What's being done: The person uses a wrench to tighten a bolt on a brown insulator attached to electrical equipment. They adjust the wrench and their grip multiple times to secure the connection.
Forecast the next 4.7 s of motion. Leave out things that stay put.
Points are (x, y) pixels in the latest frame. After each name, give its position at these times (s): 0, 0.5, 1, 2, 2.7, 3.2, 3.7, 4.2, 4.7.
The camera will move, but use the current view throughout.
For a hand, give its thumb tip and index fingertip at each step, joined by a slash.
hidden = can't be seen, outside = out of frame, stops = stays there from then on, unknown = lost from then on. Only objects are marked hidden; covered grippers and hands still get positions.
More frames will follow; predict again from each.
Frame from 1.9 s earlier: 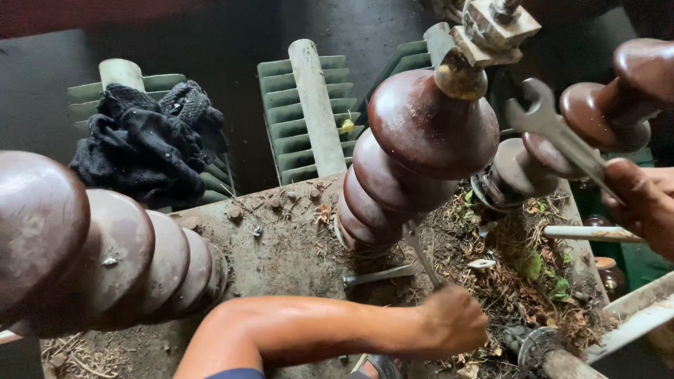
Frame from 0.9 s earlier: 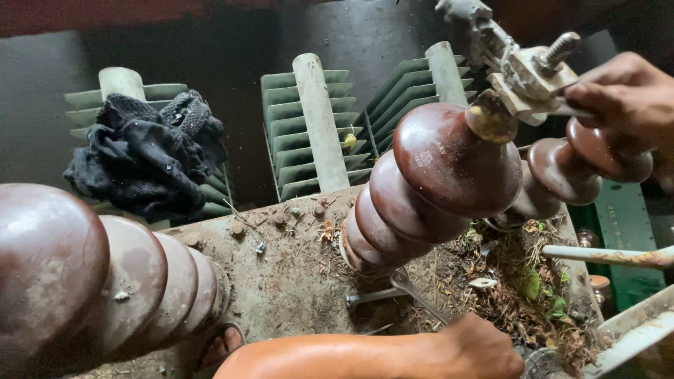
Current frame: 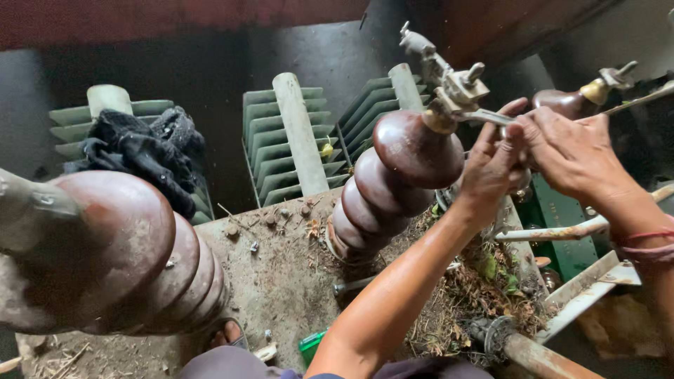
silver open-ended wrench: (497, 119) (516, 122) (522, 117) (549, 126) (533, 122) (535, 119) stops
silver open-ended wrench: (463, 228) (502, 189) (580, 153) outside outside (620, 250) (572, 127) (558, 105) (534, 93)
left hand: (512, 134)/(527, 114) (510, 118)/(516, 116) (545, 98)/(568, 121) (561, 95)/(587, 132) (544, 103)/(568, 143) (553, 100)/(584, 139) (557, 99)/(596, 107) (558, 105)/(588, 121) (564, 106)/(586, 109)
right hand: (523, 123)/(538, 132) (504, 212)/(508, 214) (602, 202)/(620, 213) outside/(654, 227) (673, 310)/outside (605, 284)/(622, 267) (605, 159)/(641, 202) (581, 124)/(626, 165) (552, 113)/(589, 140)

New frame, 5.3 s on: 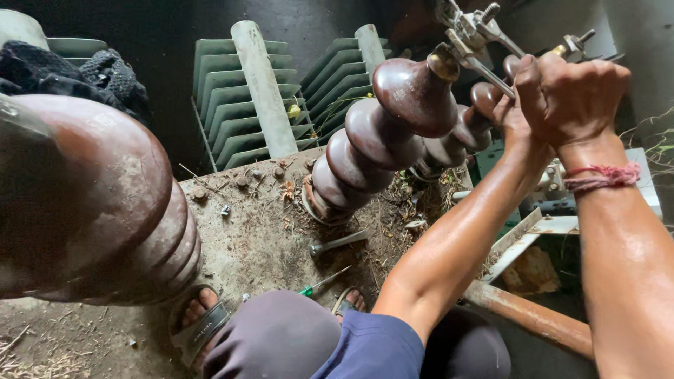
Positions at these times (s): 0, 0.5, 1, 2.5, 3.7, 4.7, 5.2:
silver open-ended wrench: (493, 79) (489, 84) (485, 87) (498, 130) (511, 202) (491, 103) (490, 129)
silver open-ended wrench: (512, 46) (506, 45) (505, 45) (499, 57) (501, 61) (503, 51) (495, 52)
left hand: (525, 72)/(540, 80) (519, 74)/(532, 81) (519, 89)/(532, 90) (471, 120)/(517, 140) (528, 199)/(540, 213) (505, 108)/(533, 122) (497, 122)/(507, 147)
right hand: (530, 70)/(551, 92) (526, 68)/(545, 94) (529, 64)/(543, 90) (503, 77)/(530, 97) (479, 90)/(514, 110) (475, 101)/(510, 112) (472, 99)/(508, 109)

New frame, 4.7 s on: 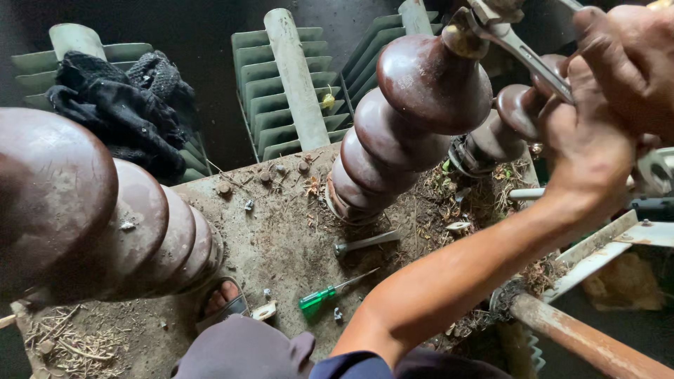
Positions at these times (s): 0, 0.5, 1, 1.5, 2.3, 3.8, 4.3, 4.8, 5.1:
silver open-ended wrench: (553, 80) (533, 119) (556, 109) (449, 223) (444, 250) stops
silver open-ended wrench: (574, 6) (561, 10) (602, 10) (569, 192) (541, 179) (541, 54) (565, 67) (516, 30) (518, 24)
left hand: (578, 84)/(623, 100) (555, 106)/(569, 139) (610, 140)/(618, 170) (446, 250)/(441, 250) (478, 139)/(479, 126) (465, 32)/(464, 8) (448, 30)/(453, 15) (451, 30)/(452, 23) (452, 28)/(452, 20)
right hand: (531, 78)/(584, 90) (526, 75)/(581, 86) (516, 166)/(537, 188) (586, 208)/(564, 236) (553, 196)/(533, 218) (586, 14)/(565, 34) (577, 39)/(565, 52) (571, 27)/(557, 34) (541, 12)/(525, 21)

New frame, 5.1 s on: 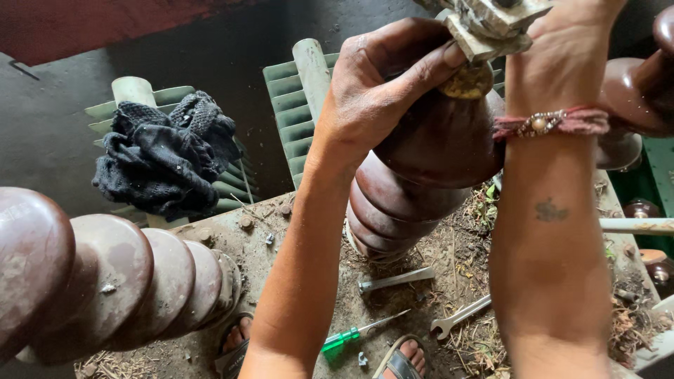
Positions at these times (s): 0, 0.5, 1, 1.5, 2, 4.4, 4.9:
silver open-ended wrench: (470, 312) (470, 312) (470, 312) (470, 312) (470, 312) (484, 316) outside
silver open-ended wrench: (572, 26) (574, 14) outside outside outside hidden (632, 37)
left hand: (456, 57)/(460, 46) (454, 54)/(455, 26) (555, 195)/(563, 155) outside outside unknown
right hand: (602, 9)/(580, 23) outside/(545, 4) outside outside outside (462, 294)/(458, 303) outside

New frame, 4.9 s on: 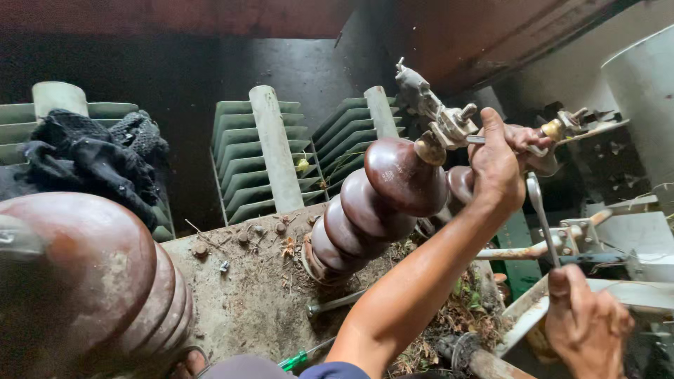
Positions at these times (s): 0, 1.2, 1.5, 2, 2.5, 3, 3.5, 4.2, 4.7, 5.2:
silver open-ended wrench: (543, 223) (491, 166) (492, 171) (492, 192) (520, 151) (541, 84) (515, 158) (533, 68) (397, 349) (396, 338)
silver open-ended wrench: (495, 142) hidden hidden hidden (490, 154) (494, 161) (500, 163) (499, 166) (479, 159) (472, 151)
left hand: (482, 118)/(507, 145) (521, 118)/(541, 144) (520, 107)/(560, 131) (540, 130)/(566, 150) (510, 141)/(526, 158) (497, 147)/(506, 142) (506, 147)/(518, 147) (506, 153)/(516, 149) (486, 155)/(489, 146) (476, 150)/(476, 133)
right hand: (554, 280)/(558, 288) (563, 242)/(603, 268) (552, 228)/(592, 254) (543, 226)/(582, 273) (526, 168)/(561, 186) (542, 120)/(558, 123) (546, 180)/(589, 207) (543, 86)/(565, 79) (386, 337)/(399, 349) (542, 166)/(496, 166)

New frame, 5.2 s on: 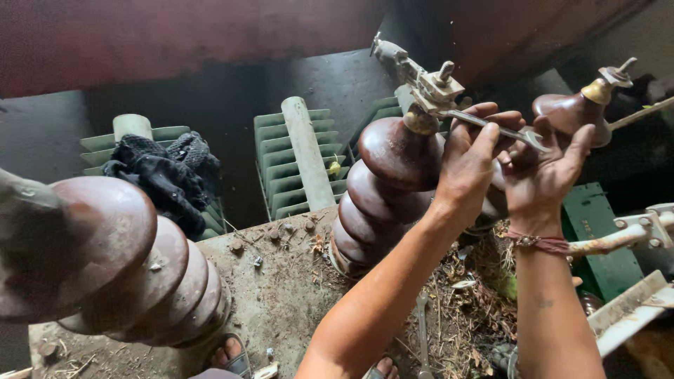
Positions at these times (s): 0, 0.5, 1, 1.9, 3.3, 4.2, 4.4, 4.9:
silver open-ended wrench: (490, 125) (485, 118) (485, 119) (480, 114) (481, 113) stops
left hand: (493, 122)/(494, 106) (444, 66)/(441, 13) (458, 77)/(446, 58) (444, 82)/(444, 69) (438, 85)/(431, 78) (437, 87)/(428, 81) (440, 86)/(430, 82) (441, 82)/(431, 78)
right hand: (586, 134)/(529, 141) (558, 115)/(541, 135) (562, 118)/(536, 135) (564, 123)/(531, 133) (559, 118)/(531, 132) stops

